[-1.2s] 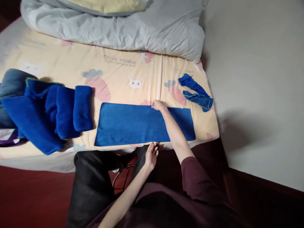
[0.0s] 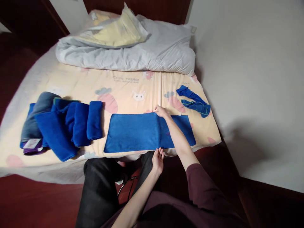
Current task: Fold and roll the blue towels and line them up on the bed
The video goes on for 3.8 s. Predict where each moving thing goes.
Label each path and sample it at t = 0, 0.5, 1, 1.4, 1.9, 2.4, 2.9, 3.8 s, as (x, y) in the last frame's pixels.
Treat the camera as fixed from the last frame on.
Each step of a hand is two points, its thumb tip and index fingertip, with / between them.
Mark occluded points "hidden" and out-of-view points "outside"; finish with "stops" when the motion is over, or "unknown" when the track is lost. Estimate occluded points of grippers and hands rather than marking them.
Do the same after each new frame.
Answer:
blue towel: (149, 132) (151, 133) (117, 130) (93, 145) (108, 158) (119, 212) (119, 144) (132, 127)
left hand: (158, 149)/(158, 149) (135, 146)/(136, 152) (29, 80)/(50, 83) outside outside (4, 179)/outside (88, 105)/(72, 104) (113, 146)/(109, 144)
right hand: (156, 112)/(155, 110) (162, 102)/(162, 102) (176, 86)/(182, 74) (201, 69)/(199, 67) (220, 92)/(222, 81) (206, 156)/(206, 141) (161, 113)/(168, 108) (151, 141)/(155, 140)

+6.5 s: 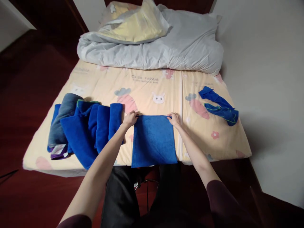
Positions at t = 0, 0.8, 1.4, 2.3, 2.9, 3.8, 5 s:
blue towel: (154, 140) (153, 133) (154, 135) (155, 136) (154, 139) stops
left hand: (137, 118)/(139, 116) (147, 119)/(144, 111) (144, 142)/(143, 133) (134, 156)/(133, 155) (132, 158)/(132, 160) (136, 157)/(134, 152) (133, 154)/(129, 154)
right hand: (168, 118)/(167, 117) (161, 118)/(162, 112) (166, 134)/(168, 127) (174, 153)/(174, 152) (172, 156)/(175, 159) (172, 155)/(174, 152) unknown

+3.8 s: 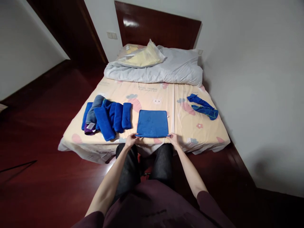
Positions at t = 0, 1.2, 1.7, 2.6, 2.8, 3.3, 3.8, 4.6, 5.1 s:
blue towel: (153, 124) (153, 126) (153, 125) (153, 126) (153, 125) (153, 125) (153, 131) stops
left hand: (140, 136)/(138, 134) (137, 135)/(135, 135) (136, 134)/(134, 135) (143, 140)/(144, 134) (142, 140)/(144, 133) (142, 137)/(144, 133) (137, 144)/(142, 140) (138, 136)/(138, 136) (138, 136)/(138, 137)

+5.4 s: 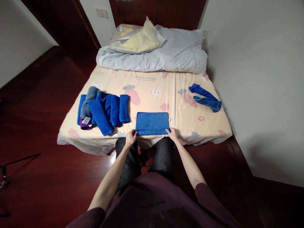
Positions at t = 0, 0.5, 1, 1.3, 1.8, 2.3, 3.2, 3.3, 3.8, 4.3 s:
left hand: (138, 131)/(137, 133) (138, 132)/(137, 133) (137, 132)/(135, 130) (136, 133)/(138, 129) (141, 136)/(145, 129) (139, 136)/(144, 132) (139, 131)/(137, 130) (138, 131)/(137, 131) (139, 130)/(137, 129) (137, 128)/(136, 127)
right hand: (166, 129)/(167, 132) (165, 129)/(168, 132) (167, 131)/(168, 131) (171, 130)/(170, 128) (163, 134)/(160, 130) (166, 134)/(160, 132) (164, 130)/(166, 128) stops

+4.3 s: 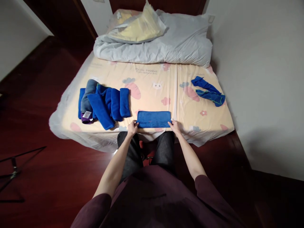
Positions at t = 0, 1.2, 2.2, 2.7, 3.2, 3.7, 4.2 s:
left hand: (138, 123)/(138, 122) (145, 127)/(148, 120) (141, 132)/(145, 127) (139, 124)/(137, 126) (139, 122)/(138, 125) (139, 120)/(136, 120) (152, 124)/(151, 128)
right hand: (167, 121)/(169, 123) (166, 127)/(163, 121) (168, 130)/(165, 127) (167, 123)/(168, 123) (167, 122)/(169, 123) (167, 121)/(169, 118) (164, 123)/(163, 119)

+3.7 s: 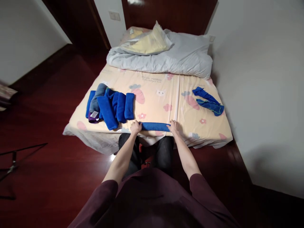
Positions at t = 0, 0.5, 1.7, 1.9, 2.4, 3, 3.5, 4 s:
blue towel: (155, 127) (153, 127) (140, 107) (137, 106) (135, 109) (135, 109) (138, 107) (137, 104)
left hand: (141, 124)/(138, 123) (153, 128)/(151, 132) (140, 101)/(141, 95) (137, 100)/(139, 94) (137, 103)/(137, 98) (136, 105)/(136, 101) (132, 111)/(118, 94) (131, 111)/(121, 97)
right hand: (168, 126)/(169, 124) (165, 128)/(163, 124) (138, 117)/(140, 112) (133, 113)/(137, 109) (131, 114)/(135, 108) (132, 114)/(134, 109) (135, 118)/(144, 104) (136, 119)/(145, 106)

